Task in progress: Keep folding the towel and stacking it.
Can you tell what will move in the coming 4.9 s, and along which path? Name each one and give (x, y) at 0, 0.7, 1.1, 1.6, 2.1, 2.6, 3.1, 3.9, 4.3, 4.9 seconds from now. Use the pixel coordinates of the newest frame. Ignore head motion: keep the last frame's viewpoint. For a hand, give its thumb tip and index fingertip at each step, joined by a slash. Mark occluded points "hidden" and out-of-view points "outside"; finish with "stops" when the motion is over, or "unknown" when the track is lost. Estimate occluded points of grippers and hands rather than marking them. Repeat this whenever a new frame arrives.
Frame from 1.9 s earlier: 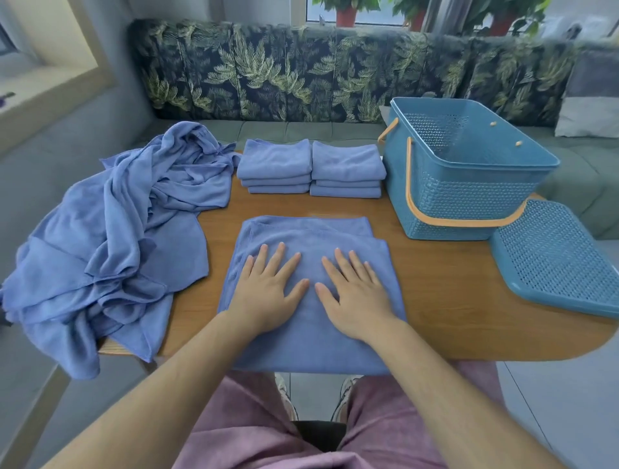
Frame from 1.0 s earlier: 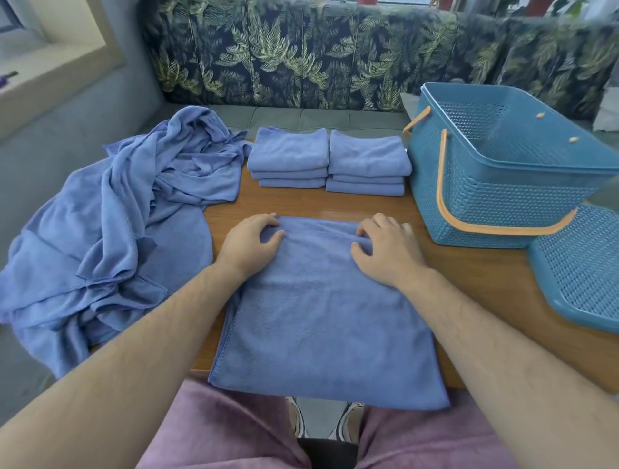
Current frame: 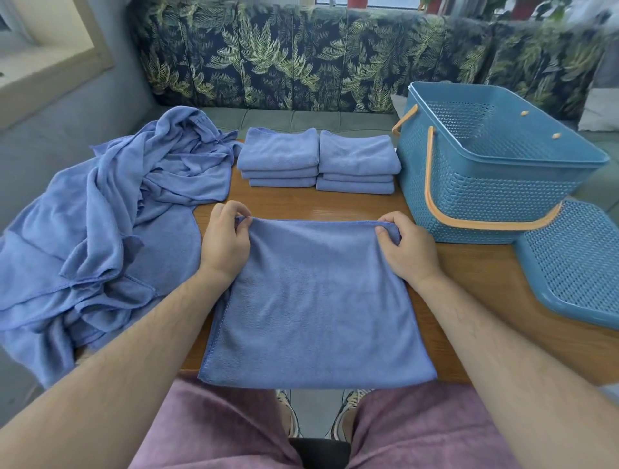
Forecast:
blue microfiber towel: (317, 303) (317, 303) (316, 306) (317, 303) (317, 293) (315, 166) (321, 219) (316, 266) (320, 267) (317, 245)
left hand: (246, 219)/(247, 217) (246, 223)/(249, 225) (250, 228)/(251, 226) (250, 223)/(247, 221) (226, 203)/(231, 188) (167, 79)/(167, 65) (168, 71)/(173, 69) (223, 290)/(220, 295) (237, 233)/(234, 240) (263, 218)/(253, 208)
right hand: (380, 229)/(379, 228) (384, 227)/(380, 224) (383, 234)/(384, 231) (392, 236)/(386, 234) (396, 204)/(396, 201) (466, 76)/(478, 70) (485, 72)/(483, 68) (418, 305)/(421, 302) (411, 246)/(412, 249) (378, 223)/(383, 209)

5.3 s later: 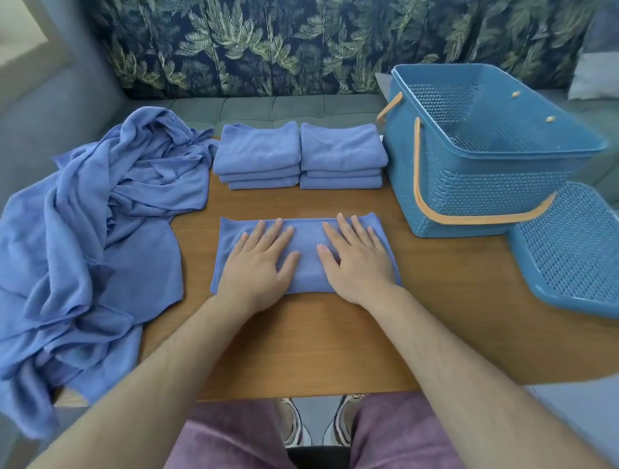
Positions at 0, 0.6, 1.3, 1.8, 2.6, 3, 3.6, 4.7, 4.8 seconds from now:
blue microfiber towel: (307, 253) (295, 255) (297, 254) (304, 271) (310, 283) (309, 283) (310, 296) (310, 263) (308, 266)
left hand: (295, 254)/(291, 225) (263, 255)/(259, 227) (260, 256)/(256, 229) (274, 318)/(271, 310) (265, 369)/(275, 340) (268, 341)/(265, 334) (275, 379)/(272, 357) (311, 276)/(307, 244) (303, 282)/(293, 249)
right hand: (323, 247)/(328, 221) (328, 248)/(337, 222) (306, 275)/(319, 265) (329, 312)/(325, 303) (363, 354)/(350, 336) (357, 337)/(357, 333) (359, 352)/(355, 348) (330, 253)/(333, 221) (332, 268)/(335, 239)

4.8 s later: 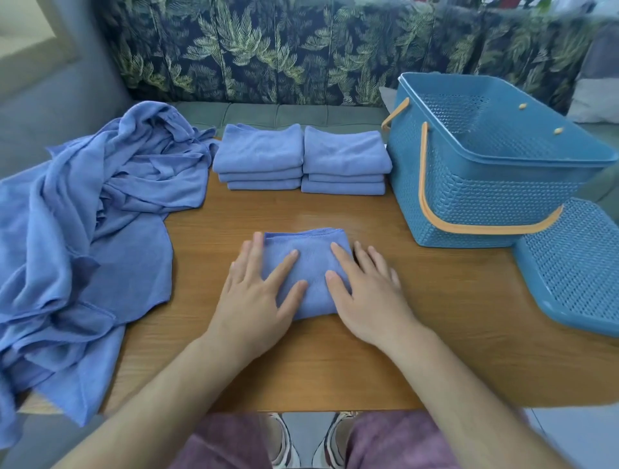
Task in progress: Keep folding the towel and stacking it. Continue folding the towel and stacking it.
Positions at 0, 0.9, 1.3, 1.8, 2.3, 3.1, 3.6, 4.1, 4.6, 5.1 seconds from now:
blue microfiber towel: (307, 270) (257, 118) (259, 123) (259, 138) stops
blue microfiber towel: hidden hidden hidden hidden (73, 194) (231, 236) (269, 266) (272, 226) (263, 176) (232, 119)
left hand: (301, 285)/(292, 252) (234, 114)/(234, 94) (257, 127)/(259, 138) (192, 136)/(197, 155) (71, 189)/(58, 187) (235, 185)/(222, 213) (281, 224)/(278, 219) (205, 147)/(198, 160) (104, 12)/(89, 24) outside
right hand: (332, 273)/(336, 243) (275, 120)/(276, 100) (266, 135)/(269, 133) (207, 145)/(205, 145) (96, 185)/(107, 182) (246, 195)/(244, 199) (280, 210)/(294, 223) (373, 159)/(375, 174) (439, 55)/(414, 52) outside

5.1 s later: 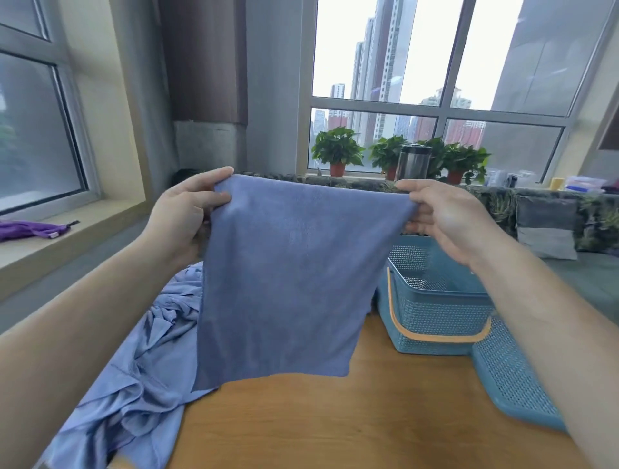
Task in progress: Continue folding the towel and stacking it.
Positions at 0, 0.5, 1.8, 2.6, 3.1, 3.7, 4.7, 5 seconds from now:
blue microfiber towel: (290, 276) (311, 287) (310, 381) (311, 429) (311, 455) stops
left hand: (229, 197)/(235, 175) (245, 225)/(247, 212) (245, 377)/(237, 403) (286, 412)/(285, 385) (279, 407)/(278, 393) (258, 396)/(255, 397) (257, 382)/(257, 383) (257, 386)/(254, 389)
right hand: (412, 198)/(396, 190) (373, 240)/(368, 232) (382, 390)/(381, 411) (350, 419)/(345, 395) (360, 415)/(364, 402) (373, 407)/(375, 397) (380, 392)/(387, 396) (376, 400)/(377, 398)

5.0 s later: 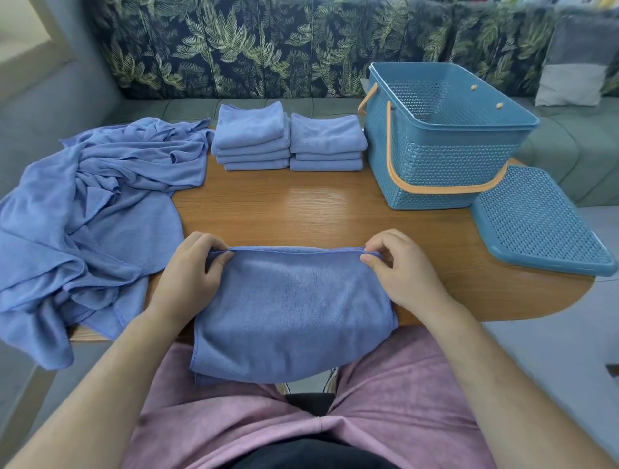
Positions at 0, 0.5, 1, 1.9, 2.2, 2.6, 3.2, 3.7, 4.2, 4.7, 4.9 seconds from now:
blue microfiber towel: (293, 311) (292, 311) (294, 309) (294, 307) (293, 291) (286, 204) (293, 174) (297, 254) (297, 246) stops
left hand: (228, 254)/(226, 256) (229, 255)/(226, 257) (229, 257)/(226, 258) (226, 250)/(218, 253) (214, 214)/(204, 222) (185, 99)/(191, 90) (190, 169)/(191, 168) (220, 215)/(220, 220) (236, 211)/(230, 213) (278, 234)/(278, 213) (271, 231)/(270, 210)
right hand: (365, 258)/(366, 256) (362, 259)/(365, 263) (364, 258)/(365, 255) (367, 238)/(368, 241) (381, 213)/(381, 219) (382, 96)/(387, 96) (389, 179)/(390, 177) (379, 223)/(379, 224) (366, 221)/(365, 218) (306, 237)/(315, 215) (323, 236)/(336, 214)

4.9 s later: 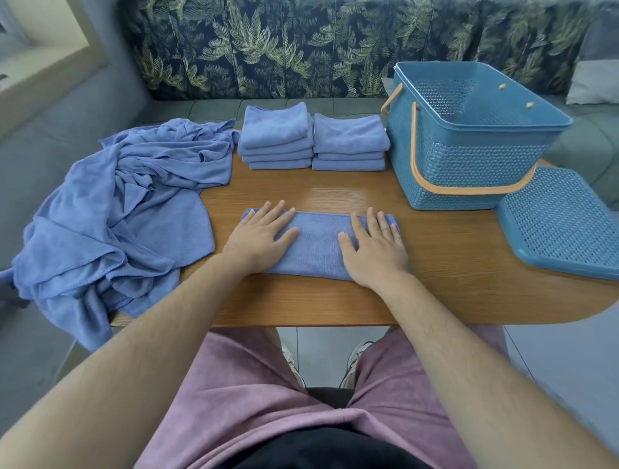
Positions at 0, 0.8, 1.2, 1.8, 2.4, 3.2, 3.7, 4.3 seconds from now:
blue microfiber towel: (317, 245) (309, 235) (309, 251) (303, 271) (303, 228) (303, 224) (316, 204) (350, 106)
left hand: (294, 229)/(293, 208) (270, 250)/(262, 255) (296, 316)/(298, 291) (273, 295)/(275, 273) (287, 223)/(285, 212) (283, 227)/(275, 206) (296, 228)/(298, 202) (337, 122)/(333, 110)
right hand: (345, 234)/(358, 213) (324, 249)/(312, 244) (341, 332)/(337, 290) (350, 290)/(358, 278) (325, 218)/(318, 208) (321, 228)/(325, 209) (335, 225)/(331, 205) (368, 121)/(368, 114)

